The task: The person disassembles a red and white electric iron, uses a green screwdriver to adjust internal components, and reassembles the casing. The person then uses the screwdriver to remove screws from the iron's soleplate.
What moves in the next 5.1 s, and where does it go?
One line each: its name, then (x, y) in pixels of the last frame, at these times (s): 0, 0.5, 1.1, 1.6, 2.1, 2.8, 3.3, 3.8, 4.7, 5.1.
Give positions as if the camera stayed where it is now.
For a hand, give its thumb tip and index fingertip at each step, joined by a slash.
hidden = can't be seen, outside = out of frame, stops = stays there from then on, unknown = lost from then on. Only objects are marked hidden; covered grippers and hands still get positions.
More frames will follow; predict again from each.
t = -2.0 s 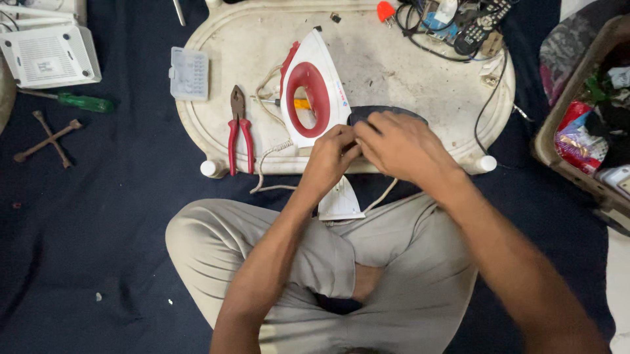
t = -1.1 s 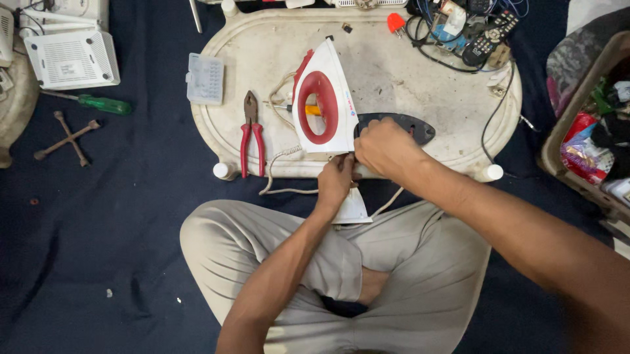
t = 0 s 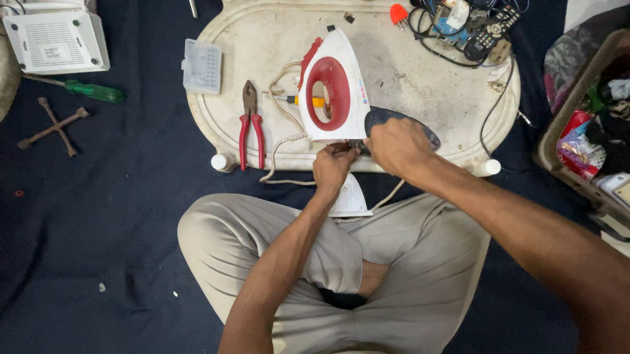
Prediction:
small green screwdriver: hidden (359, 146) (354, 145) (358, 145) (357, 146) hidden hidden hidden (372, 133) (387, 148)
dark iron soleplate: (399, 127) (388, 122) (397, 129) (381, 117) (380, 116) (402, 124) (400, 124) (398, 124) (397, 125) (395, 128)
left hand: (360, 146)/(349, 144) (368, 149)/(347, 147) (369, 149)/(350, 146) (371, 149)/(348, 147) (372, 150)/(351, 150) (372, 151)/(355, 151) (368, 153)/(355, 151) (371, 159)/(353, 150) (376, 138)/(382, 111) (390, 153)/(392, 137)
right hand: (366, 143)/(382, 146) (368, 144)/(381, 143) (372, 141)/(377, 140) (369, 148)/(381, 142) (375, 145)/(383, 143) (380, 152)/(386, 152) (383, 149)/(393, 151) (372, 148)/(381, 144) (371, 143)/(371, 136) (364, 159)/(362, 159)

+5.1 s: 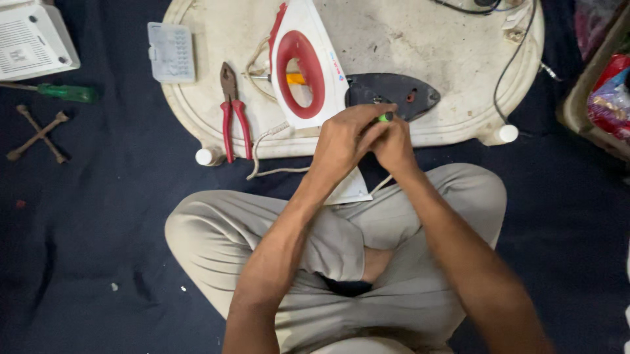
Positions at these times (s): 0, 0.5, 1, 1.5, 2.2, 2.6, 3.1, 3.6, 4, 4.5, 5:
small green screwdriver: (385, 117) (379, 119) (380, 120) (372, 118) hidden hidden hidden hidden hidden hidden hidden
dark iron soleplate: (392, 95) (398, 94) (394, 95) (392, 96) (399, 91) (398, 86) (395, 86) (392, 80) (397, 87) (400, 83) (396, 80)
left hand: (386, 126)/(389, 106) (386, 125)/(387, 104) (377, 129)/(381, 106) (370, 128)/(370, 105) (366, 115)/(362, 107) (372, 117)/(368, 114) (373, 117)/(371, 112) (389, 126)/(385, 122) (381, 110)/(377, 106) (381, 117)/(379, 105) (365, 109)/(368, 99)
right hand: (360, 130)/(358, 131) (356, 126)/(365, 119) (357, 127)/(364, 113) (359, 131)/(365, 120) (358, 119)/(364, 102) (350, 120)/(354, 104) (350, 125)/(362, 103) (350, 120)/(360, 108) (359, 111)/(369, 99) (354, 116)/(359, 96) (352, 112)/(366, 92)

